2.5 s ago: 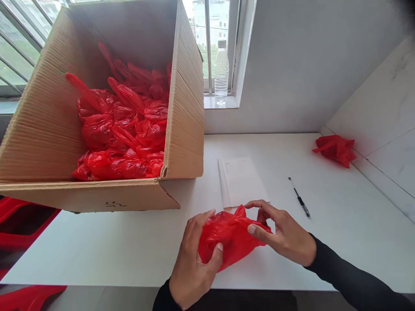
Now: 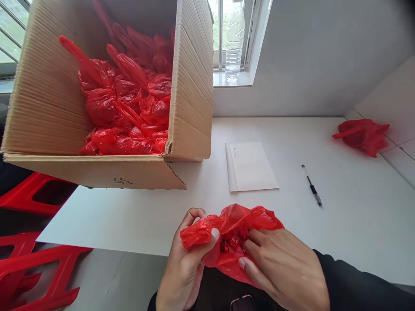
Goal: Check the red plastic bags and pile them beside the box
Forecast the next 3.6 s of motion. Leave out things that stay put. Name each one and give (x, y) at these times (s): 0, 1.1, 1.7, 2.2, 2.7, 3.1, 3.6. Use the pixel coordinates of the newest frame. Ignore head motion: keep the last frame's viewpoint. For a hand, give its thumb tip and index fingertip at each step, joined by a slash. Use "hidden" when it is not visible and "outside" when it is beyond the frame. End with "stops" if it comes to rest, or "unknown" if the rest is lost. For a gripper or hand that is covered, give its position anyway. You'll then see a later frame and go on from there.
red plastic bag: (232, 238) (245, 255) (239, 249) (235, 245) (237, 237) (239, 241) (249, 244)
left hand: (219, 228)/(207, 226) (198, 224)/(225, 236) unknown

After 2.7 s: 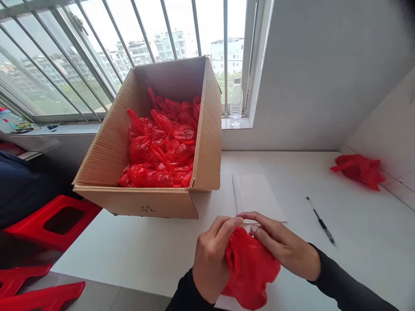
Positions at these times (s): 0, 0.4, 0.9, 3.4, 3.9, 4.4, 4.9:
red plastic bag: (250, 266) (253, 269) (262, 273) hidden hidden hidden hidden
red plastic bag: (360, 169) (360, 169) (360, 169) (359, 153) (332, 176) (270, 244) (261, 249)
left hand: (235, 239)/(246, 225) (237, 246)/(247, 236) (249, 257)/(258, 242) unknown
right hand: (250, 227)/(237, 222) (252, 227)/(241, 227) (258, 238)/(257, 240) (360, 157)/(366, 155) (345, 170)/(339, 169) unknown

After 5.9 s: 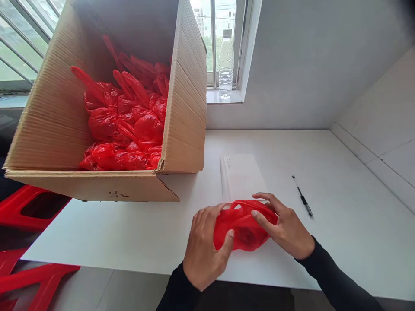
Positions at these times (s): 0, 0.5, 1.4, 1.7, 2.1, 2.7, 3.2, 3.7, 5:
red plastic bag: (244, 226) (241, 227) (235, 228) (234, 230) (235, 237) (231, 236) (224, 234) (234, 238) hidden
left hand: (221, 224)/(223, 211) (207, 226)/(207, 220) (193, 252)/(200, 253) (173, 243)/(200, 233) (217, 237)/(211, 225) (211, 243)/(214, 225) (180, 233)/(192, 254) (200, 256)/(207, 235) unknown
right hand: (262, 208)/(261, 199) (266, 211)/(264, 200) (249, 232)/(237, 213) (254, 236)/(246, 240) (239, 270)/(241, 280) (241, 232)/(234, 229) (246, 236)/(240, 231) (265, 230)/(256, 231) unknown

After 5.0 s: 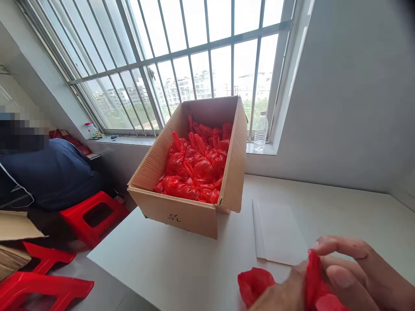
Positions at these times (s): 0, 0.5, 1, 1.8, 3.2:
red plastic bag: hidden (289, 281) outside outside (290, 302)

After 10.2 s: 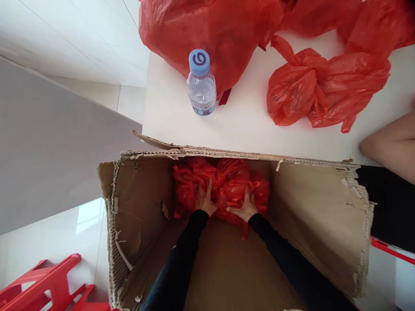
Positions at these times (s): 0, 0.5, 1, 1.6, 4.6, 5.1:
left hand: (214, 198)/(208, 184) (214, 193)/(211, 185) (214, 207)/(214, 192) (213, 189)/(211, 182) unknown
right hand: (237, 201)/(242, 191) (237, 192)/(240, 186) (240, 214)/(247, 193) (241, 198)/(243, 190) unknown

